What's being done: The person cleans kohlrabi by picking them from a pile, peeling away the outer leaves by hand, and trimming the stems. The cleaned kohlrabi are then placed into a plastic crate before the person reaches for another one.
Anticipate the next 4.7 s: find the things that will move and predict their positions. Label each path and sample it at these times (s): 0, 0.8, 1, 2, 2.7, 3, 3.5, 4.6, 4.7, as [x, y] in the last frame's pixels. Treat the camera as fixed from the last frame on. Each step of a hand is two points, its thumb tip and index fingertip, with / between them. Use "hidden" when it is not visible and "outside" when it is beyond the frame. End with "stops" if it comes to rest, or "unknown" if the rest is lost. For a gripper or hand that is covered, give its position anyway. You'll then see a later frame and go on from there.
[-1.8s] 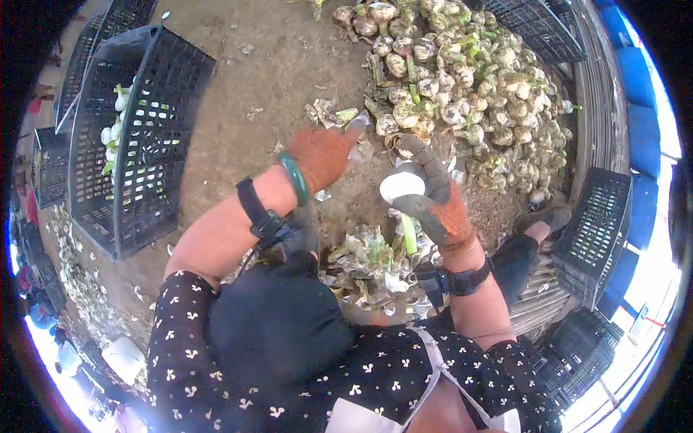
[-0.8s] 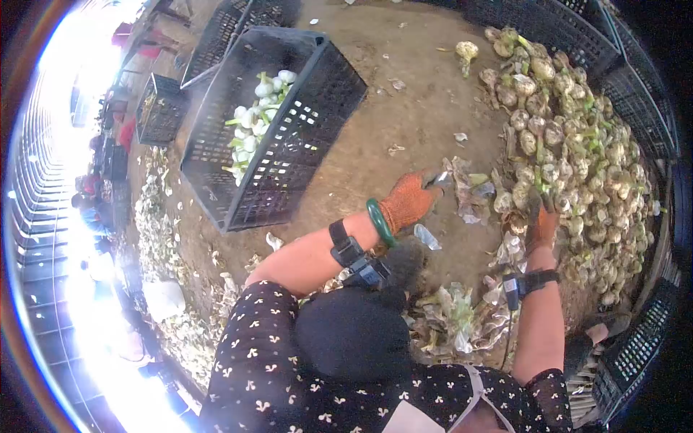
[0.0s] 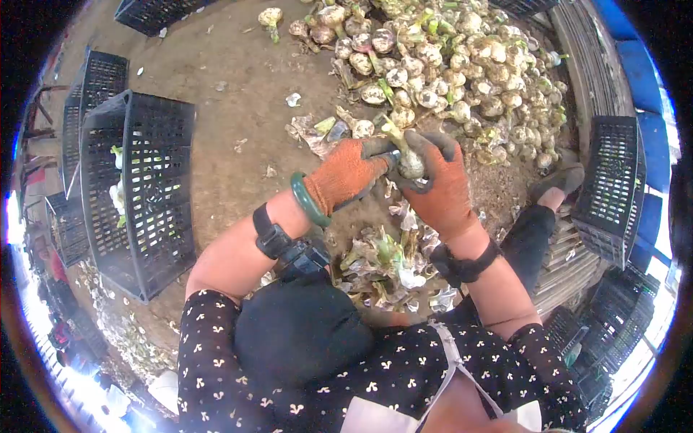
small metal knife: [390, 157] [392, 163] [379, 159] [330, 145] [340, 154] [345, 159] [353, 166] hidden hidden
kohlrabi bulb with pale green stem: [410, 162] [419, 169] [415, 177] [416, 170] [403, 164] [399, 171] [408, 178] [384, 217] [385, 209]
left hand: [392, 165]/[401, 156] [392, 166]/[397, 156] [398, 172]/[395, 163] [334, 149]/[337, 136] [370, 173]/[384, 147] [358, 168]/[376, 142] [351, 169]/[360, 144] [348, 166]/[352, 143] [341, 164]/[346, 139]
right hand: [402, 179]/[412, 135] [408, 189]/[413, 147] [403, 199]/[411, 145] [425, 161]/[407, 154] [416, 164]/[400, 155] [422, 165]/[395, 158] [427, 169]/[399, 162] [392, 228]/[373, 199] [389, 219]/[373, 187]

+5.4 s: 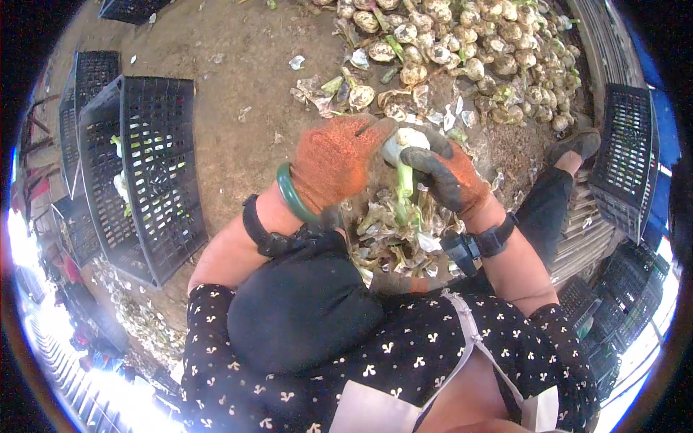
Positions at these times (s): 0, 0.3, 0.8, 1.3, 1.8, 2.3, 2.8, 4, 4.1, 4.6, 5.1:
small metal knife: hidden [363, 127] [349, 127] [337, 127] [331, 138] [304, 145] [345, 126] hidden hidden [308, 106] [371, 136]
kohlrabi bulb with pale green stem: [406, 147] [409, 134] [397, 148] [482, 127] hidden hidden hidden hidden hidden hidden hidden
small kohlrabi bulb with pale stem: [361, 96] [361, 96] [361, 96] [361, 96] [361, 96] [358, 96] [369, 124] [380, 106] [396, 111] [406, 139] [396, 129]
left hand: [365, 150]/[389, 123] [353, 140]/[371, 113] [348, 134]/[366, 109] [342, 131]/[344, 115] [329, 144]/[325, 137] [300, 151]/[300, 142] [343, 128]/[354, 112] [362, 112]/[356, 103] [375, 123]/[370, 112] [317, 106]/[312, 94] [364, 145]/[375, 118]
right hand: [407, 154]/[396, 136] [412, 143]/[402, 123] [394, 164]/[394, 130] [510, 130]/[488, 112] [544, 89]/[530, 77] [351, 106]/[361, 79] [367, 147]/[366, 95] [399, 102]/[372, 118] [398, 112]/[384, 115] [422, 104]/[393, 125] [402, 137]/[393, 119]

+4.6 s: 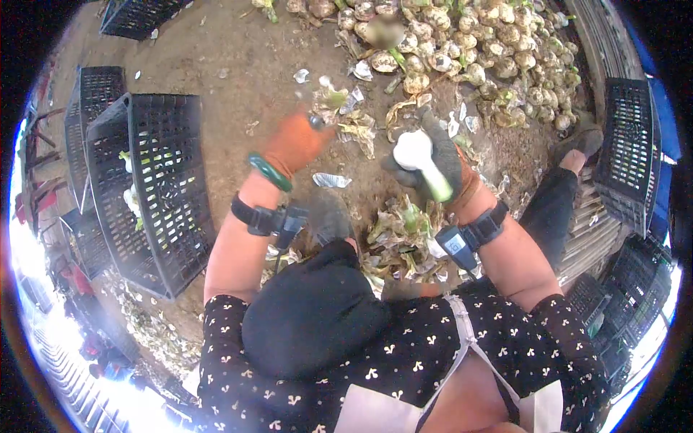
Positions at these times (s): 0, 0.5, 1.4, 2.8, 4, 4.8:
small metal knife: [315, 120] [378, 149] hidden [336, 165] [412, 147] hidden
small kohlrabi bulb with pale stem: [413, 150] [402, 141] [381, 147] hidden hidden hidden
kohlrabi bulb with short thin stem: hidden hidden hidden [414, 133] [432, 151] [439, 147]
left hand: [324, 120]/[318, 108] [371, 158]/[381, 131] [378, 173]/[385, 154] [352, 169]/[356, 160] [409, 146]/[412, 143] [413, 157]/[416, 140]
right hand: [426, 115]/[399, 137] [408, 150]/[398, 131] [426, 126]/[410, 125] [412, 142]/[406, 129] [423, 168]/[426, 127] [448, 131]/[427, 131]

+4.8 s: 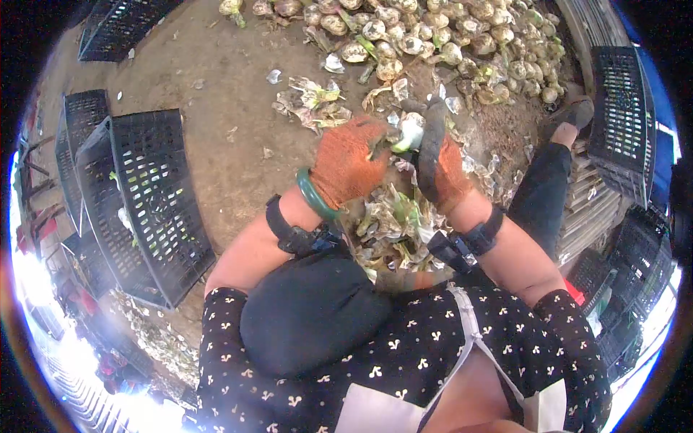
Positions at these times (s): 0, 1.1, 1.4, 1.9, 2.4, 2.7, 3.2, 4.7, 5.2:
kohlrabi bulb with short thin stem: [410, 131] [402, 125] [391, 151] [402, 122] [395, 129] [391, 146] [393, 130] [387, 119] [388, 129]
left hand: [385, 145]/[386, 127] [372, 137]/[379, 118] [366, 134]/[373, 110] [372, 143]/[378, 119] [360, 142]/[372, 116] [358, 138]/[372, 112] [358, 144]/[368, 120] [359, 143]/[366, 125] [354, 141]/[359, 128]
right hand: [417, 113]/[398, 116] [412, 121]/[395, 114] [405, 150]/[384, 143] [406, 129]/[397, 108] [403, 130]/[392, 124] [402, 139]/[384, 136] [401, 130]/[390, 121] [387, 140]/[392, 99] [389, 145]/[387, 112]

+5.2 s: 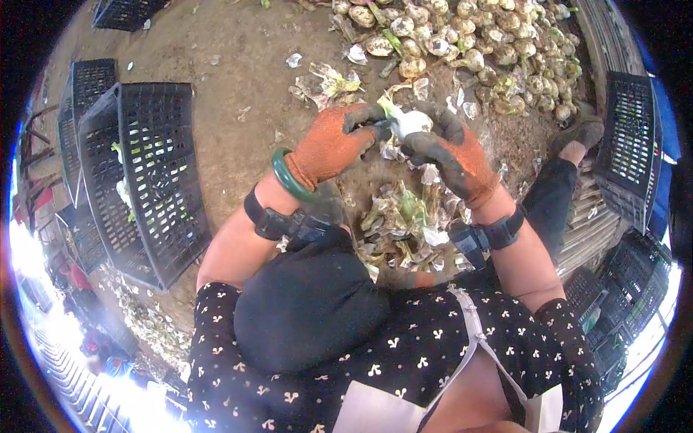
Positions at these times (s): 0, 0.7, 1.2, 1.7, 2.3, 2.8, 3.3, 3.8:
kohlrabi bulb with short thin stem: [414, 126] [417, 122] [411, 125] [410, 129] [390, 153] [306, 99] [274, 83] [308, 87]
left hand: [379, 133]/[384, 120] [399, 143]/[397, 125] [349, 134]/[362, 112] [379, 142]/[391, 118] [376, 134]/[379, 112] [317, 130]/[323, 118] [294, 113]/[301, 104] [318, 121]/[321, 108]
right hand: [415, 141]/[413, 108] [406, 139]/[402, 124] [422, 129]/[401, 116] [411, 133]/[402, 113] [396, 160]/[384, 142] [400, 135]/[399, 121] [316, 132]/[329, 73] [350, 103]/[359, 68]

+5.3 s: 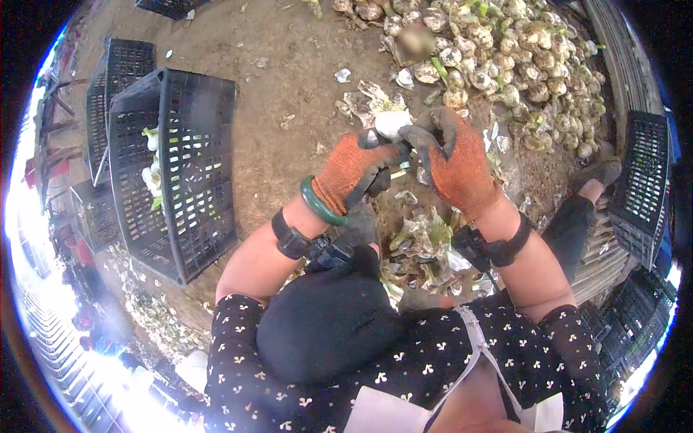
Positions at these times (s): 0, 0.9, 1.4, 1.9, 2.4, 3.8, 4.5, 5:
small metal knife: hidden [226, 144] [379, 132] [448, 142] [464, 154] [417, 176] hidden hidden
kohlrabi bulb with short thin stem: [393, 123] [110, 134] hidden hidden hidden hidden hidden hidden
kohlrabi bulb with long green stem: [455, 97] [455, 97] [446, 110] [465, 152] [484, 160] [468, 204] [454, 152] [441, 143]
left hand: [398, 148]/[401, 156] [197, 124]/[213, 97] [375, 140]/[381, 134] [450, 144]/[449, 138] [460, 154]/[461, 150] [448, 136]/[448, 107] [457, 173]/[459, 164] [443, 169]/[448, 151]
right hand: [422, 140]/[427, 124] [454, 145]/[458, 129] [443, 121]/[456, 95] [456, 166]/[466, 131] [477, 177]/[481, 136] [482, 163]/[452, 167] [473, 149]/[466, 136] [473, 192]/[486, 158]

